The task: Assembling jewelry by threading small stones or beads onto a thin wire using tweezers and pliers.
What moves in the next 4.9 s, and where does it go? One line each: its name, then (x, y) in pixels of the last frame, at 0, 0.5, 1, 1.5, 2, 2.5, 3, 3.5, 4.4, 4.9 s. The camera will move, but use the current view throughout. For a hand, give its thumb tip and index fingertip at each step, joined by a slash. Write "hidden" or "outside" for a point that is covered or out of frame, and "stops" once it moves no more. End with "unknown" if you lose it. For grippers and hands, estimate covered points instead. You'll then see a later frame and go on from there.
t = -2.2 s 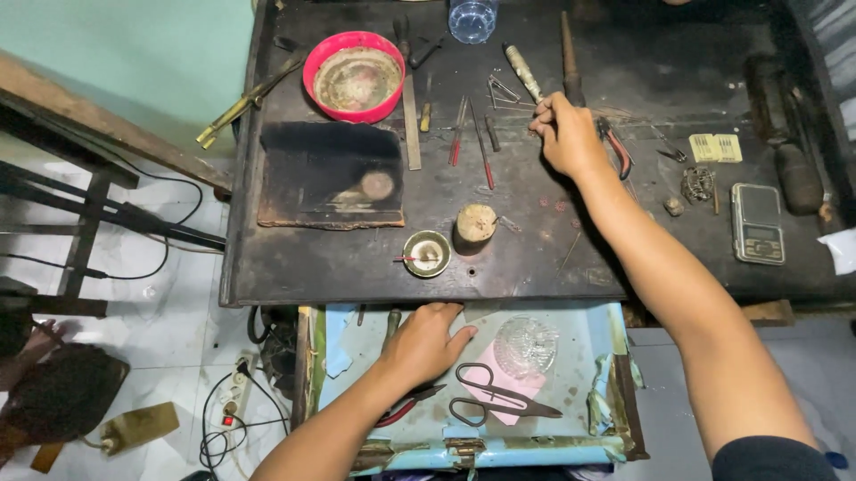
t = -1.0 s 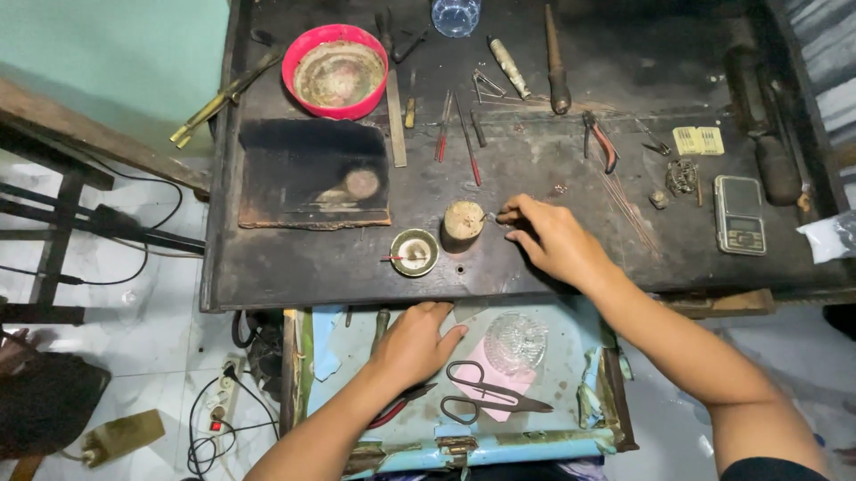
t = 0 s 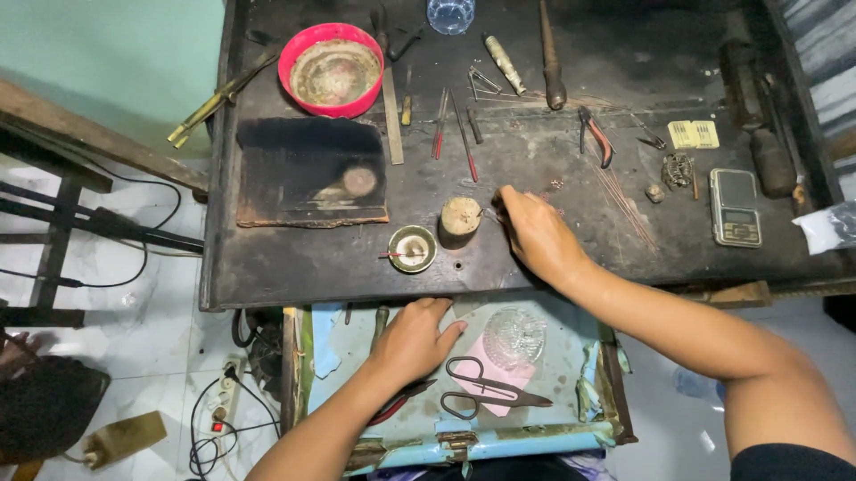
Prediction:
right hand: (510, 220)/(504, 200) (507, 227)/(499, 212) (519, 183)/(516, 158) (528, 112)/(526, 98) (525, 108)/(524, 102) (526, 168)/(527, 146) (504, 222)/(506, 211) (512, 172)/(507, 160) (510, 127)/(519, 110) (526, 118)/(521, 110)

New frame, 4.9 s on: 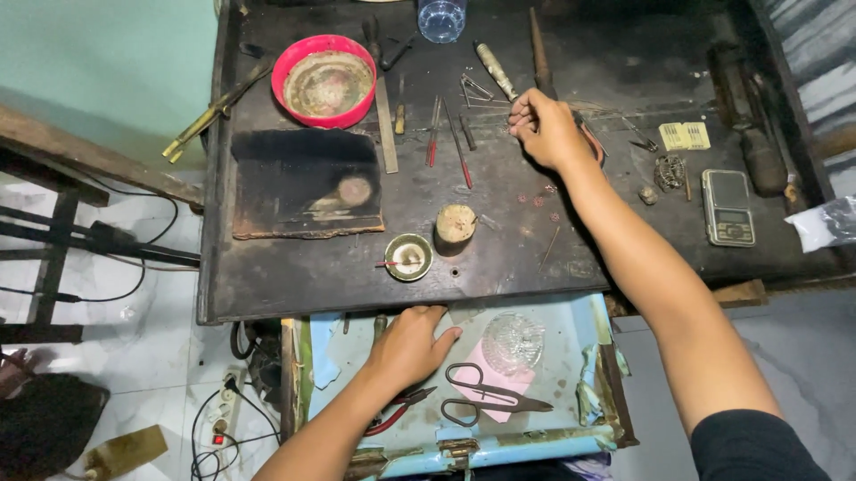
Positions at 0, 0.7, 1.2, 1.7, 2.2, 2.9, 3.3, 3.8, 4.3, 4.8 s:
left hand: (458, 331)/(440, 325) (457, 329)/(439, 325) (454, 333)/(442, 319) (452, 335)/(443, 315) (452, 335)/(443, 315) (453, 336)/(444, 317) (456, 330)/(440, 322) (457, 328)/(439, 335) (451, 311)/(426, 343) (442, 304)/(422, 339)
right hand: (519, 125)/(514, 117) (511, 121)/(513, 113) (513, 125)/(514, 112) (514, 121)/(505, 109) (513, 121)/(508, 108) (497, 123)/(511, 106) (528, 100)/(529, 95) (570, 142)/(570, 137) (573, 227)/(569, 206) (551, 245)/(555, 226)

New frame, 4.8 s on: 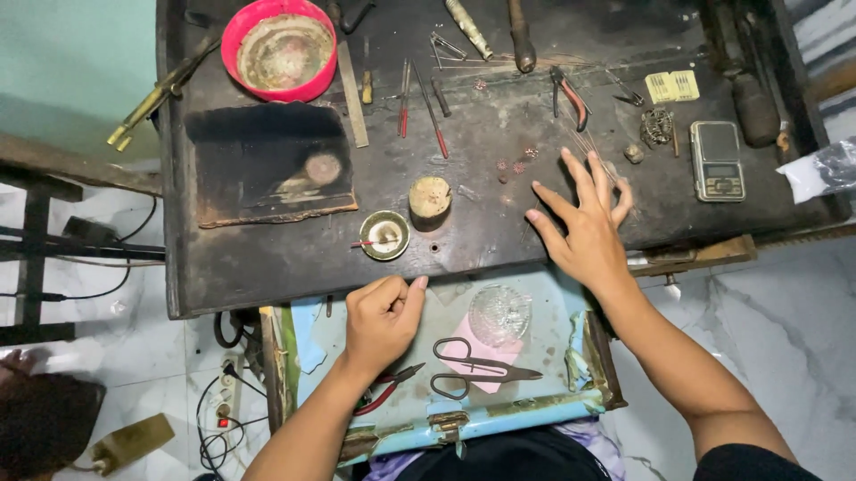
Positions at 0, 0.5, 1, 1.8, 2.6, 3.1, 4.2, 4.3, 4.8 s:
small round metal bowl with red-handled brush: (384, 235) (384, 235) (384, 235) (384, 230) (487, 116) stops
small copper filigree ring ornament: hidden hidden hidden hidden hidden (495, 258) (506, 269) (510, 271) (524, 269)
left hand: (419, 280)/(400, 317) (420, 280)/(401, 316) (409, 276)/(398, 312) (399, 252)/(376, 203) (484, 147)/(494, 87) (400, 246)/(398, 238) (407, 273)/(408, 270) stops
right hand: (531, 211)/(535, 190) (507, 205)/(511, 182) (473, 253)/(472, 253) (479, 251)/(471, 240) (505, 246)/(510, 227) (492, 256)/(494, 245) (523, 273)/(520, 231) (528, 274)/(521, 234) (539, 276)/(532, 240)

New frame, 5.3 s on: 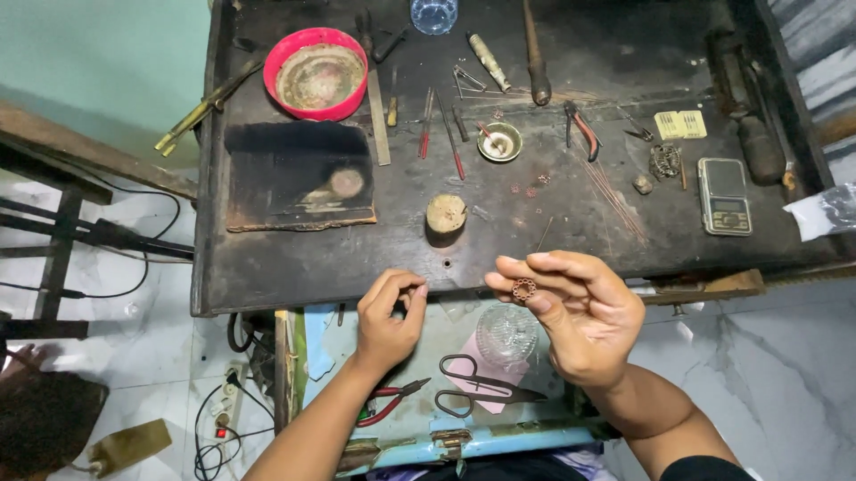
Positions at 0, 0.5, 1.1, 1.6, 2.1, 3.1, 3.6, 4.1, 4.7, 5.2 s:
small copper filigree ring ornament: (524, 289) (525, 289) (524, 282) (537, 278) (532, 278) (487, 261) stops
right hand: (533, 296)/(539, 260) (536, 296)/(542, 260) (531, 290)/(538, 257) (547, 283)/(544, 268) (544, 281)/(549, 270) (486, 262)/(486, 257) (627, 217)/(636, 202) (608, 208)/(623, 191) (607, 187)/(612, 176) (615, 189)/(618, 182)

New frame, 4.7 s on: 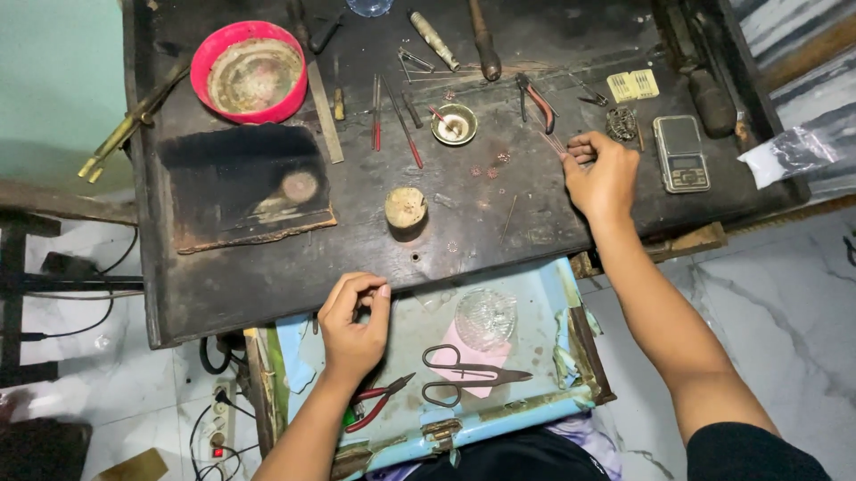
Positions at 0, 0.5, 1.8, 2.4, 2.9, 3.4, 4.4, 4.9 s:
bundle of thin copper wires: (567, 160) (570, 160) (580, 174) (585, 182) (576, 180) (578, 177) (526, 201) (438, 302)
left hand: (383, 285)/(386, 284) (385, 285)/(388, 284) (382, 285)/(386, 284) (382, 284)/(386, 283) (387, 287)/(390, 286) (386, 287)/(389, 286) (404, 297)/(408, 290) (436, 323)/(445, 314)
right hand: (567, 158)/(571, 147) (575, 160)/(577, 152) (556, 131)/(571, 118) (582, 140)/(590, 129) (584, 195)/(593, 177) (580, 178)/(590, 161) (536, 227)/(539, 195) (454, 315)/(444, 279)

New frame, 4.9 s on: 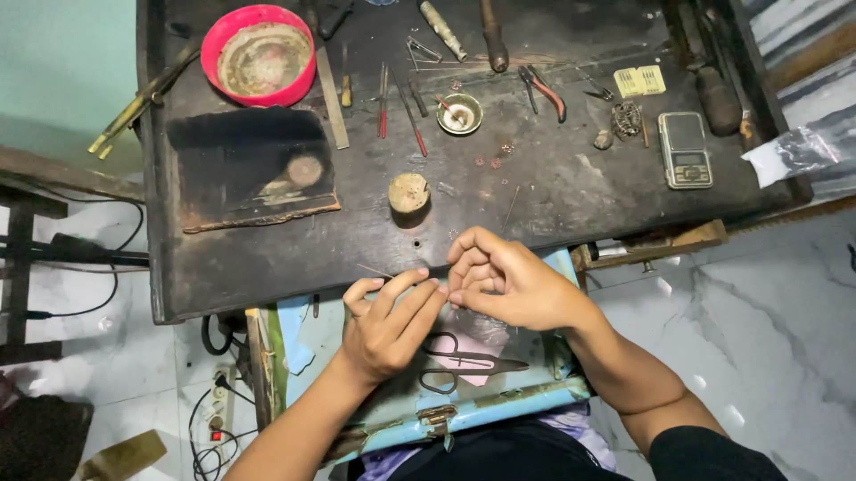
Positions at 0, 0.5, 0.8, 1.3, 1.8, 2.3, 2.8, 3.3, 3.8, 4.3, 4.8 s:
bundle of thin copper wires: (439, 286) (422, 214) (431, 226) (432, 229) (435, 232) (433, 232) (435, 232) (444, 230) (445, 232) (410, 249) (414, 245)
left hand: (436, 304)/(446, 297) (415, 253)/(418, 250) (424, 274)/(424, 275) (418, 280)/(422, 282) (421, 279)/(426, 276) (421, 277)/(428, 273) (423, 276)/(430, 273) (429, 279)/(435, 275) (401, 259)/(406, 255) (404, 262)/(408, 256) (409, 264)/(413, 260)
right hand: (455, 299)/(446, 263) (435, 234)/(428, 208) (423, 258)/(422, 236) (423, 262)/(422, 241) (428, 260)/(427, 239) (428, 259)/(427, 238) (431, 256)/(430, 236) (440, 245)/(440, 227) (437, 252)/(440, 235) (409, 286)/(413, 246) (418, 267)/(412, 244)

